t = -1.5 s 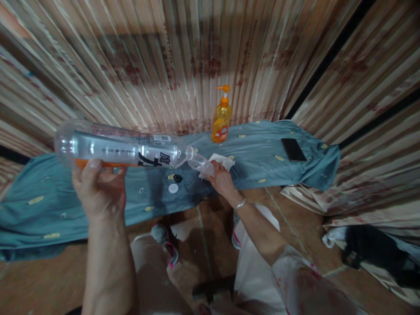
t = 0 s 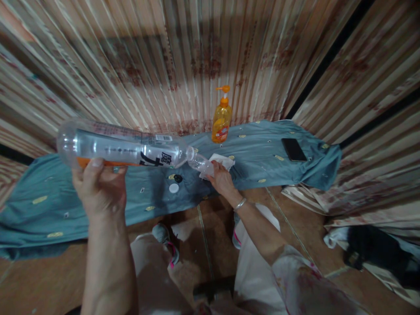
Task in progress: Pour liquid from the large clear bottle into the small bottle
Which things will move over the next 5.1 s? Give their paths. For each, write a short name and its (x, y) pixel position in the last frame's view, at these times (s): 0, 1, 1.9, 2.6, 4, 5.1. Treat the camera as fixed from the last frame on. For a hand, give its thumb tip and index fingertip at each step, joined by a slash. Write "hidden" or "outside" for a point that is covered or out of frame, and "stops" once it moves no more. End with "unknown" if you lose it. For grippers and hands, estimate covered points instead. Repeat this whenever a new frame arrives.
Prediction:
left hand: (114, 160)/(82, 138) (111, 161)/(83, 137) (112, 160)/(81, 132) (113, 159)/(76, 130) (115, 158)/(79, 131) (112, 162)/(89, 137)

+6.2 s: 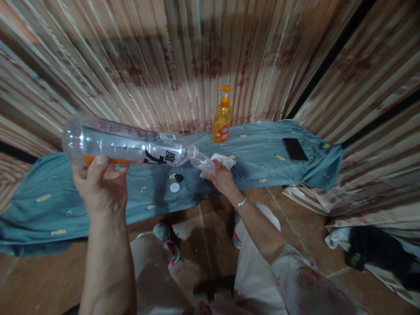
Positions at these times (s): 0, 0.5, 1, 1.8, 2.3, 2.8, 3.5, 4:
large clear bottle with silver and orange label: (123, 144) (124, 142) (125, 142) (125, 141) (126, 140) (126, 138) (128, 136) (130, 136)
left hand: (117, 161)/(94, 140) (118, 160)/(87, 133) (118, 159)/(89, 136) (119, 157)/(95, 142) (118, 158)/(94, 144) (118, 156)/(95, 139) (119, 153)/(103, 137) (121, 152)/(97, 131)

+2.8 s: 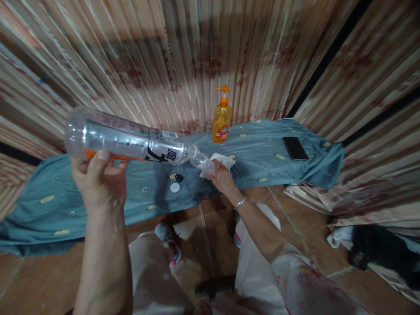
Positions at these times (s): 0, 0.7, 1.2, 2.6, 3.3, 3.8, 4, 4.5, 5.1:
large clear bottle with silver and orange label: (125, 140) (127, 137) (129, 137) (130, 135) (133, 132) (134, 130) (135, 130) (135, 129) (136, 126)
left hand: (117, 157)/(95, 141) (118, 154)/(103, 139) (120, 153)/(97, 133) (122, 150)/(97, 129) (126, 144)/(102, 127) (123, 146)/(104, 135) (123, 146)/(106, 138) (124, 145)/(108, 137) (125, 141)/(107, 132)

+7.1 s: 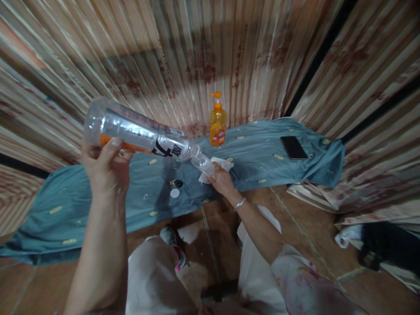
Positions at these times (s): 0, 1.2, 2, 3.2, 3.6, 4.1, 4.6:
large clear bottle with silver and orange label: (136, 133) (138, 128) (140, 125) (141, 123) (141, 130) (145, 155) (163, 173)
left hand: (128, 143)/(106, 131) (130, 137)/(114, 132) (132, 133)/(114, 129) (133, 132)/(111, 126) (130, 137)/(112, 132) (131, 169)/(115, 157) (149, 189)/(149, 183)

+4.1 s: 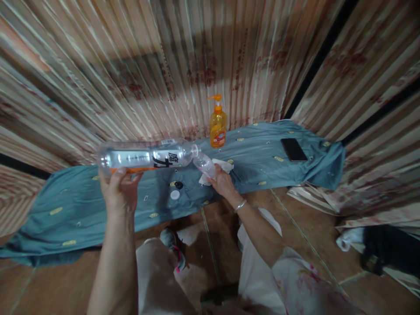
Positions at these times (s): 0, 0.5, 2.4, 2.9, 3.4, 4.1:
large clear bottle with silver and orange label: (146, 157) (164, 174) (142, 168) (149, 172) (144, 177) (142, 177)
small clear bottle with pink label: (204, 164) (206, 163) (214, 165) (215, 165) (219, 161) (224, 155)
left hand: (132, 170)/(117, 158) (149, 191)/(150, 185) (159, 186)/(150, 183) (165, 191)/(151, 186) (162, 194)/(145, 187) (193, 193)/(187, 186)
right hand: (209, 178)/(213, 165) (209, 178)/(214, 165) (212, 179)/(221, 166) (213, 178)/(220, 167) (213, 174)/(221, 167) (217, 170)/(225, 165)

